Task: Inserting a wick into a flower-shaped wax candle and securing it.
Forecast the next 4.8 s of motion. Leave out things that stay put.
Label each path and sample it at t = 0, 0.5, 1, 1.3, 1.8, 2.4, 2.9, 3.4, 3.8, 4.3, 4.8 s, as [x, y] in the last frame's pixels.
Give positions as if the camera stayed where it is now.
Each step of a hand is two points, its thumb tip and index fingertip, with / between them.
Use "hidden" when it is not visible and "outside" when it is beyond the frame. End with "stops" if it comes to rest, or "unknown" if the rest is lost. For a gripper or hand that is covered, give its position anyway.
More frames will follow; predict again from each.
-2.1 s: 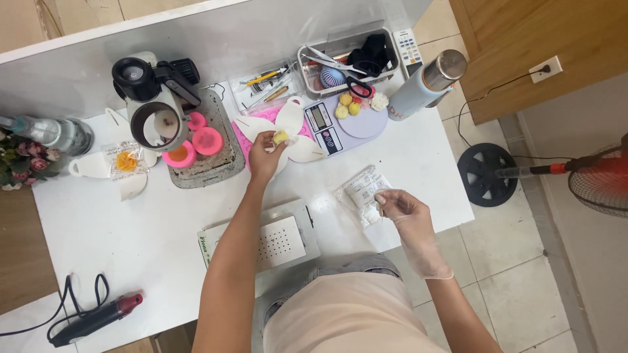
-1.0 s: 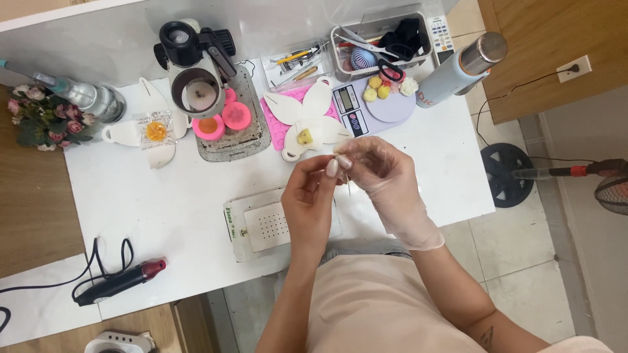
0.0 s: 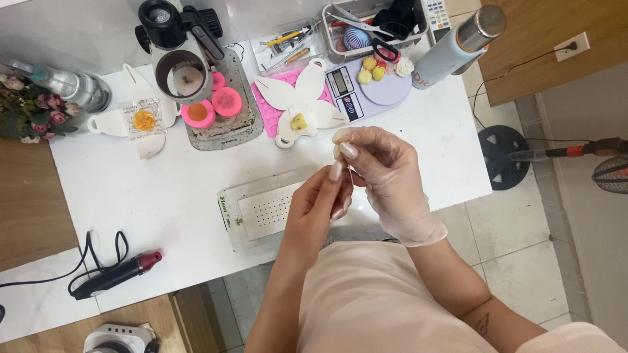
white candle wick: [351, 176] [345, 152] [332, 163] [354, 145] [351, 154] [348, 156] [331, 159] [326, 164] [323, 161] [324, 166] [331, 181]
small metal wick tab: hidden hidden hidden hidden hidden [319, 161] [324, 163] [317, 166] [317, 163] [317, 165] [323, 178]
left hand: [340, 173]/[358, 182] [336, 171]/[349, 188] [325, 169]/[344, 179] [302, 189]/[310, 170] [308, 172]/[321, 159] [302, 158]/[318, 156] [318, 166]/[322, 155] [307, 168]/[312, 164] [303, 170]/[310, 158] [312, 176]/[309, 160] [322, 189]/[316, 175]
right hand: [347, 150]/[343, 141] [361, 130]/[352, 131] [341, 166]/[339, 150] [352, 150]/[357, 151] [344, 158]/[350, 151] [340, 161]/[355, 158] [339, 162]/[358, 161] [338, 164]/[357, 163] [334, 172]/[345, 166] [338, 172]/[353, 170] [341, 186]/[344, 173]

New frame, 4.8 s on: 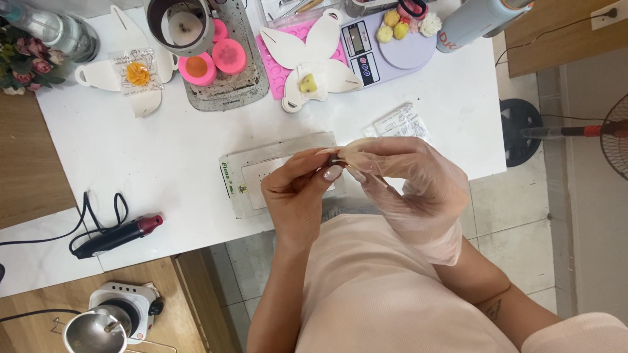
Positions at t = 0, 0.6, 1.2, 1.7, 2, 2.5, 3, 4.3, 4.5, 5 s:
white candle wick: [345, 164] [352, 170] [348, 167] [350, 167] [351, 172] [352, 172] [363, 166] [312, 134] [299, 127] [282, 115]
small metal wick tab: [335, 159] [345, 167] [338, 162] [337, 163] [338, 167] [341, 168] [335, 150] [301, 125] [291, 118] [274, 108]
left hand: [333, 170]/[327, 155] [342, 176]/[337, 162] [336, 173]/[330, 158] [337, 173]/[329, 159] [337, 176]/[331, 162] [343, 178]/[338, 163] [328, 158]/[329, 144] [295, 136]/[305, 127] [285, 127]/[293, 119] [268, 114]/[275, 108]
right hand: [359, 172]/[364, 158] [362, 174]/[377, 168] [357, 172]/[364, 156] [353, 174]/[355, 152] [357, 179]/[361, 157] [354, 172]/[362, 154] [347, 162]/[353, 145] [343, 131]/[338, 92] [354, 34]/[347, 22] outside

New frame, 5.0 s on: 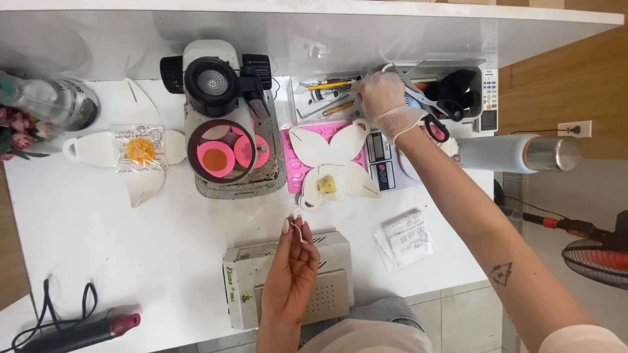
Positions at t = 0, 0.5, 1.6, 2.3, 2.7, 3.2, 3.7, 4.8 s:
white candle wick: [299, 231] [308, 228] [364, 321] [374, 345] [375, 341] [370, 340] [370, 342] [357, 313]
small metal wick tab: [291, 222] [300, 216] [356, 304] [366, 326] [367, 324] [365, 323] [364, 325] [370, 323]
wooden-handled awl: [336, 109] [330, 107] outside outside outside outside outside outside
left hand: [285, 230]/[292, 220] [292, 227]/[300, 216] [345, 309]/[357, 298] [357, 334]/[368, 319] [358, 334]/[368, 317] [356, 336]/[366, 318] [356, 338]/[366, 318] [362, 338]/[372, 317]
right hand: [364, 96]/[360, 92] [345, 109]/[338, 99] outside outside outside outside outside outside/[440, 351]

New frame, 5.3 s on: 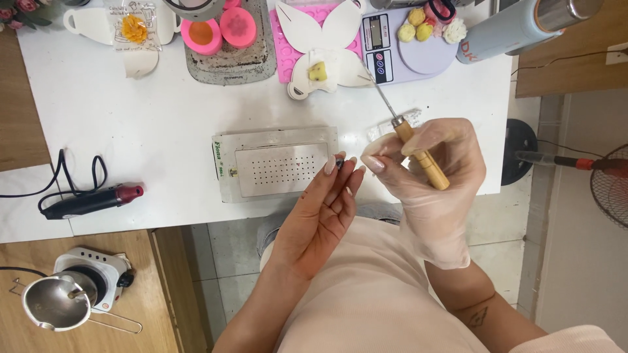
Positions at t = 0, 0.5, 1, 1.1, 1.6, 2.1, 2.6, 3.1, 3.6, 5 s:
white candle wick: [373, 153] [352, 164] [346, 175] [347, 182] [342, 184] [338, 186] [340, 187] [335, 189] stops
wooden-handled awl: [409, 138] [395, 170] [373, 182] [368, 179] [394, 157] [404, 170] [400, 184] [400, 181] [397, 184] [390, 206]
right hand: [374, 155]/[412, 144] [367, 176]/[400, 182] [351, 193]/[378, 199] [348, 195]/[371, 196] [343, 216]/[385, 172] [389, 176]/[403, 161] [393, 193]/[400, 171] [390, 190]/[399, 168] [386, 193]/[393, 170] [366, 205]/[370, 199]

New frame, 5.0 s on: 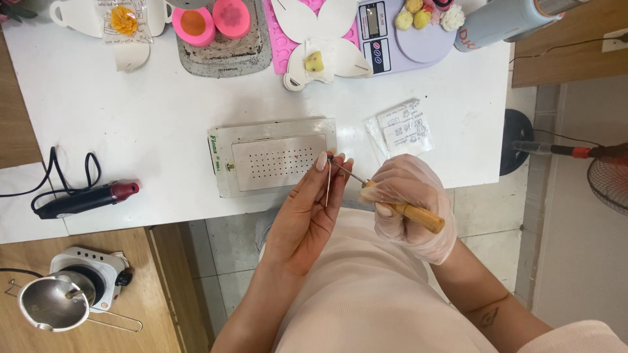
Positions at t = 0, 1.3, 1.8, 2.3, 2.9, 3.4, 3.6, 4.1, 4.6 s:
white candle wick: [329, 183] [336, 189] [341, 179] [341, 183] [341, 189] [337, 195] stops
small metal wick tab: [330, 158] [328, 170] [334, 166] [365, 186] [334, 158] [337, 166] stops
wooden-handled awl: [391, 199] [405, 213] [410, 188] [392, 167] [443, 162] [438, 189] [438, 189] [437, 186] [429, 193]
left hand: [318, 164]/[332, 158] [320, 171]/[334, 160] [324, 170]/[334, 156] [369, 195]/[357, 172] [327, 168]/[335, 157] [327, 169]/[343, 158] [327, 169]/[344, 159] [325, 168]/[343, 158] [322, 168]/[340, 162]
right hand: [366, 198]/[370, 193] [379, 219]/[389, 197] [396, 189]/[409, 171] [409, 152]/[392, 161] [458, 166]/[443, 158] [450, 200]/[417, 177] [450, 198]/[418, 176] [447, 194]/[416, 173] [421, 193]/[411, 176]

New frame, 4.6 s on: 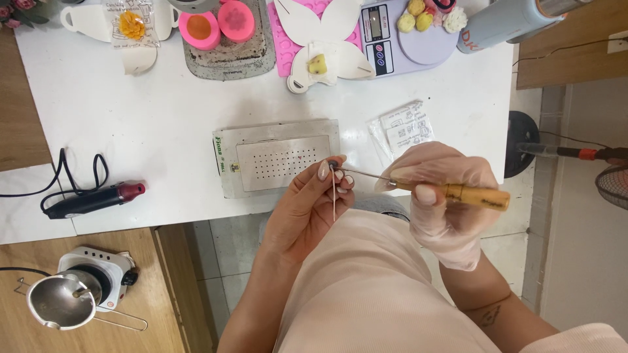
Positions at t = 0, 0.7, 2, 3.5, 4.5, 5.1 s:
white candle wick: [334, 195] [326, 187] hidden [333, 166] [329, 151] [331, 152]
small metal wick tab: [333, 166] [322, 162] [353, 203] [326, 152] [314, 137] [317, 138]
wooden-handled awl: [425, 188] [392, 212] [378, 202] [400, 156] [378, 190] [379, 189]
left hand: [322, 167]/[340, 161] [312, 162]/[326, 160] [359, 217]/[347, 204] [317, 154]/[334, 152] [307, 146]/[319, 135] [310, 148]/[323, 136]
right hand: [416, 187]/[408, 172] [362, 218]/[377, 197] [386, 206]/[399, 200] [390, 166]/[405, 138] [353, 192]/[379, 177] [354, 188]/[380, 173]

